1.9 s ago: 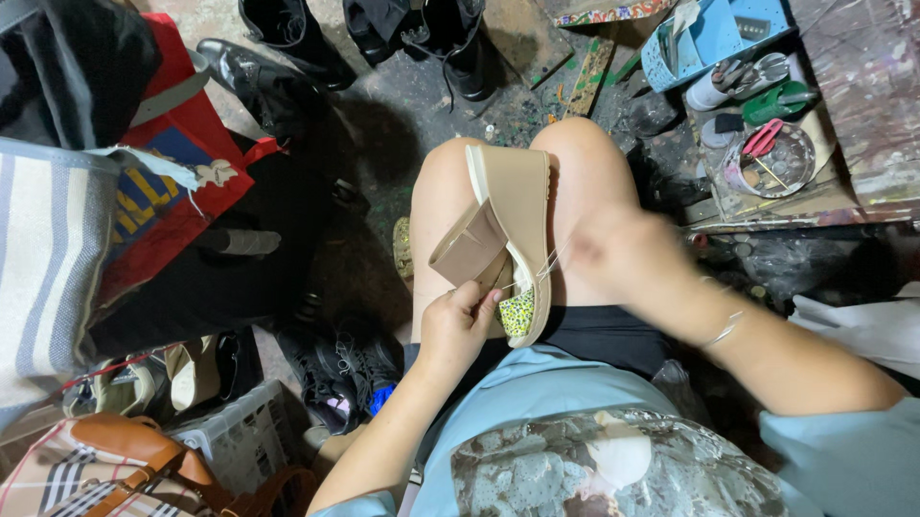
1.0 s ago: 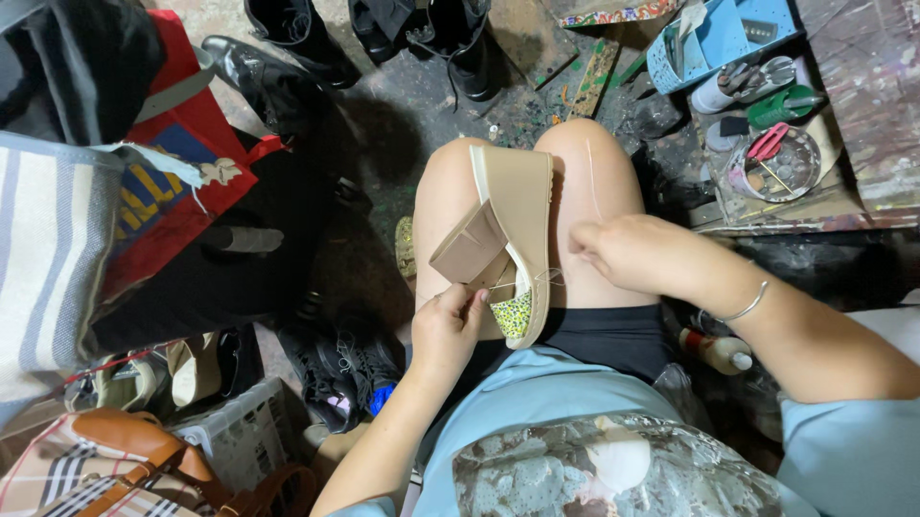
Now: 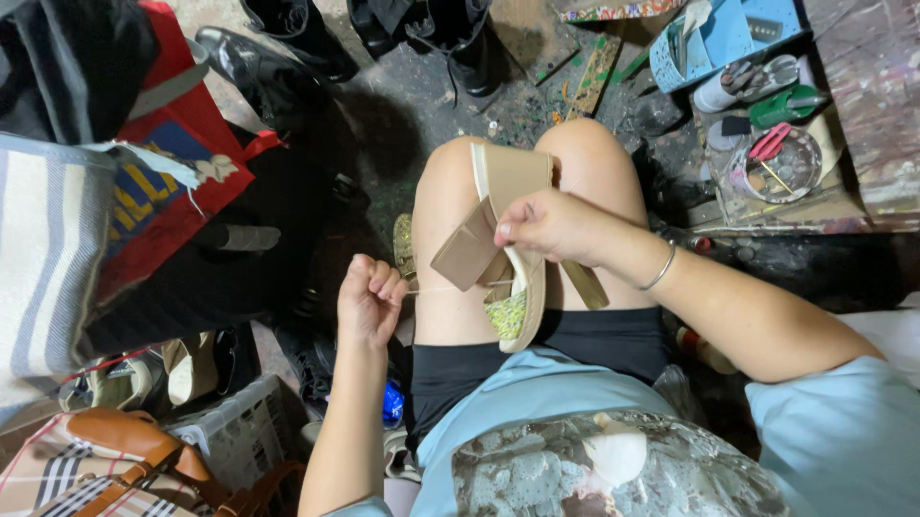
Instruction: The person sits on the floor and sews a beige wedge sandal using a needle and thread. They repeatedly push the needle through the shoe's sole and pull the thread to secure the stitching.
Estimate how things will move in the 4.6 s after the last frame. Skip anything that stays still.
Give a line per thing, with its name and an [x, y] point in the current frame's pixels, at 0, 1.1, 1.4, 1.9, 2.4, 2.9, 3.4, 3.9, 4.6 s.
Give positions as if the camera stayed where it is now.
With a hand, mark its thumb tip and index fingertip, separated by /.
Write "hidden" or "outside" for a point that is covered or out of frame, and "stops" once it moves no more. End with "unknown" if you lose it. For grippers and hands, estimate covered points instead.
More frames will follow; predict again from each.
wooden-handled sewing awl: [582, 281] [621, 257] [633, 249] [591, 258] [589, 258] [582, 263] [568, 271] [561, 269] [649, 249]
beige sewing thread: [448, 289] [572, 256] [583, 241] [568, 226] [568, 226] hidden hidden hidden hidden
left hand: [354, 253]/[366, 276] [358, 283]/[355, 289] [542, 311]/[516, 276] [528, 301]/[503, 265] [527, 302]/[503, 264] [528, 304]/[505, 268] [526, 303]/[508, 265] [520, 299]/[507, 267] [503, 306]/[495, 306]
right hand: [502, 231]/[502, 246] [619, 226]/[614, 213] [622, 215]/[634, 199] [602, 269]/[545, 266] [600, 268]/[548, 267] [600, 276]/[544, 268] [582, 286]/[532, 273] [571, 291]/[528, 271] [542, 279]/[550, 272]

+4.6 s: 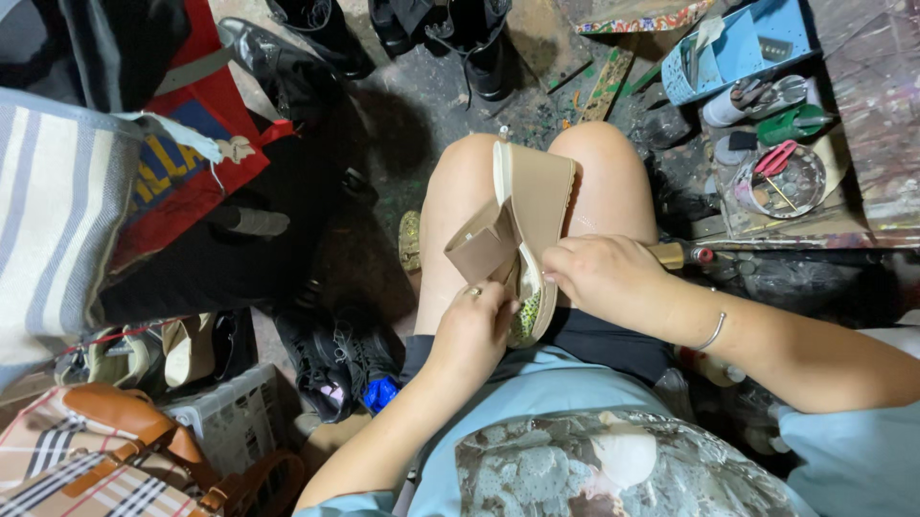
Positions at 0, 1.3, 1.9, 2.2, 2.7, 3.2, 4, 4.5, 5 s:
wooden-handled sewing awl: [661, 256] [675, 250] [683, 227] [752, 220] hidden hidden hidden hidden hidden
beige sewing thread: hidden [532, 284] [531, 282] [577, 267] [571, 275] [559, 280] [565, 282] [561, 283] [597, 236]
left hand: [513, 303]/[504, 303] [531, 290]/[535, 266] [529, 288]/[533, 265] [526, 287]/[530, 264] [511, 293]/[511, 292] [510, 293]/[510, 292] [515, 297]/[521, 291] [513, 295]/[519, 288] [505, 299]/[505, 297]
right hand: [554, 279]/[562, 272] [583, 278]/[573, 273] [582, 270]/[568, 268] [626, 254]/[611, 253] [585, 314]/[574, 257] [568, 273]/[570, 258] [580, 284]/[581, 282] [565, 281]/[576, 277] [654, 202]/[651, 188]

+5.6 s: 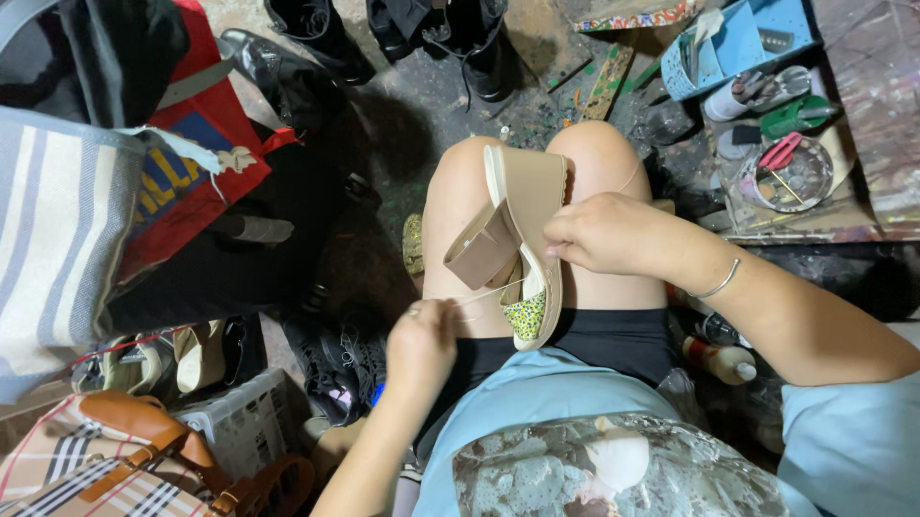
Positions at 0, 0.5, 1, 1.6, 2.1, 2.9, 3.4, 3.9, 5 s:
beige wedge sandal: [523, 234] [510, 234] [503, 235] [520, 231] [516, 225] [512, 230] stops
wooden-handled sewing awl: hidden [625, 205] [617, 214] hidden hidden [592, 250] [589, 250] [592, 249] [576, 258]
beige sewing thread: [489, 292] [478, 293] [460, 299] [570, 251] [542, 257] [568, 247] stops
left hand: [447, 311]/[445, 311] [396, 280]/[404, 292] [388, 274]/[395, 285] [370, 294]/[370, 293] [536, 296]/[510, 255] [527, 297]/[509, 257] stops
right hand: [554, 253]/[565, 248] [537, 257]/[536, 251] [529, 264]/[524, 260] [651, 196]/[657, 180] [594, 252]/[555, 225] [605, 261]/[539, 260] [606, 258]/[535, 261] [607, 261]/[535, 261] [597, 269]/[535, 265]

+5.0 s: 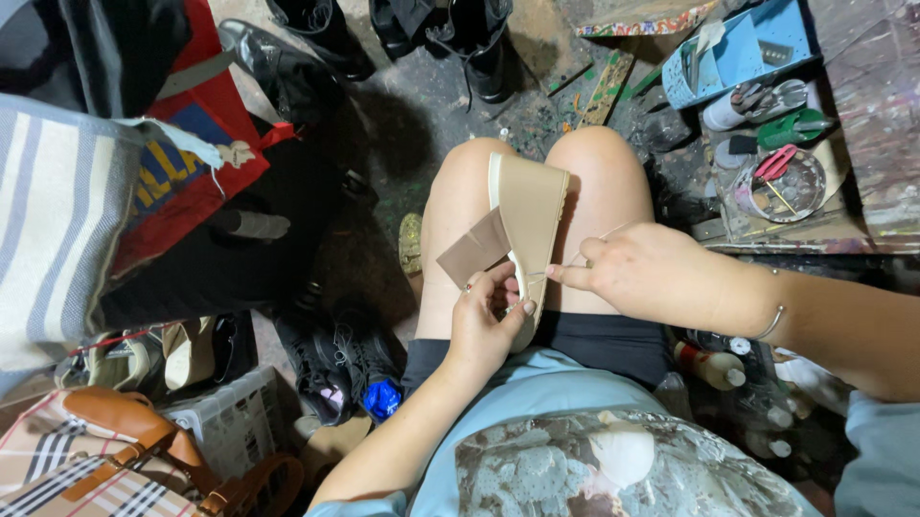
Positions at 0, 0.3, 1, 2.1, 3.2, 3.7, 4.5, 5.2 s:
wooden-handled sewing awl: [584, 264] [595, 262] [592, 262] hidden [656, 254] [655, 251] [654, 257] [662, 229]
beige sewing thread: [575, 257] [575, 257] [575, 257] hidden [517, 280] [517, 281] [520, 274] [525, 280]
left hand: [528, 304]/[513, 266] [527, 304]/[513, 264] [528, 305]/[513, 266] [524, 300]/[513, 264] [509, 287]/[507, 290] [511, 289]/[507, 292] [513, 282]/[517, 260] [518, 283]/[522, 254]
right hand: [604, 276]/[543, 270] [612, 281]/[541, 267] [609, 283]/[542, 269] [576, 281]/[529, 271] [554, 278]/[561, 270] [554, 277]/[558, 270] [566, 277]/[556, 268] [569, 267]/[559, 263]

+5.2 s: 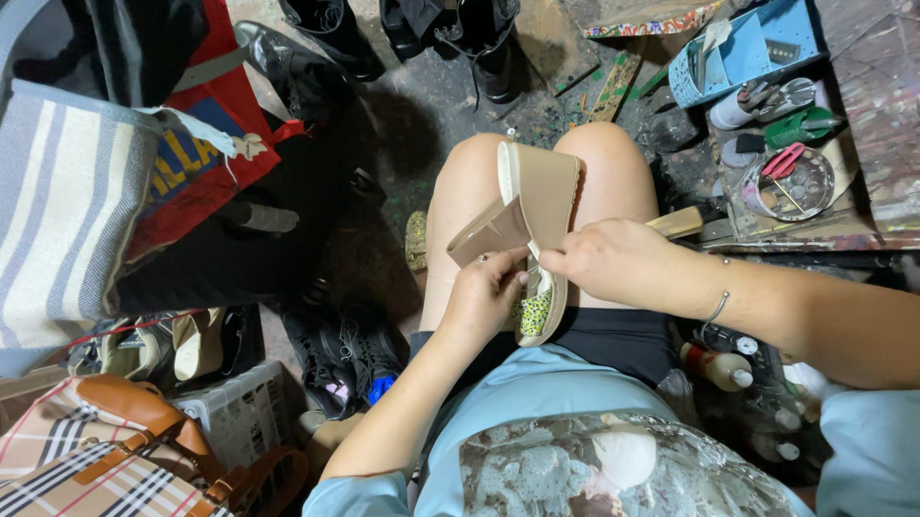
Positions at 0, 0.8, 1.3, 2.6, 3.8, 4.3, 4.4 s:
wooden-handled sewing awl: [670, 225] hidden hidden [690, 229] [676, 222] [672, 224] [666, 226]
beige sewing thread: [532, 276] [570, 264] [507, 273] [550, 269] stops
left hand: [525, 279]/[529, 250] [520, 281]/[524, 272] [480, 287]/[472, 290] [540, 292]/[524, 253] stops
right hand: [576, 263]/[566, 259] [583, 322]/[571, 253] [543, 283]/[569, 243] [600, 265]/[573, 258] [578, 261]/[591, 261] stops

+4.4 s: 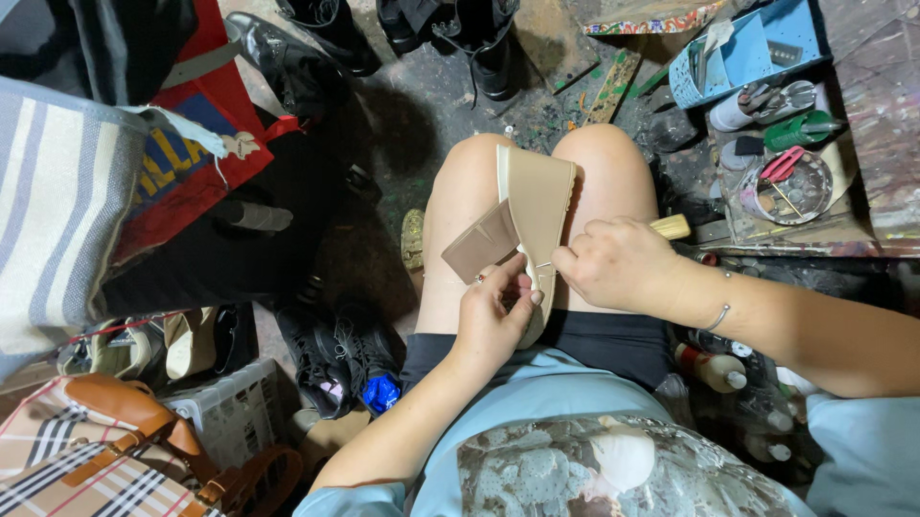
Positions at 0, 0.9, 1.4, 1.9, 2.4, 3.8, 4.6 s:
wooden-handled sewing awl: [666, 228] [658, 234] [664, 235] [665, 233] [665, 239] [677, 231] [743, 203]
beige sewing thread: [545, 271] [522, 275] [492, 292] [384, 299] [519, 283] [531, 276] [566, 255]
left hand: [535, 295]/[523, 258] [514, 285]/[512, 270] [445, 317]/[441, 312] [455, 319]/[469, 293] [511, 297]/[508, 302] [529, 281]/[534, 259] [525, 278]/[529, 259]
right hand: [576, 267]/[584, 266] [550, 271]/[570, 264] [553, 274]/[567, 259] [551, 272]/[560, 258] [554, 277]/[565, 262] [578, 267]/[568, 263] [614, 239]/[608, 241]

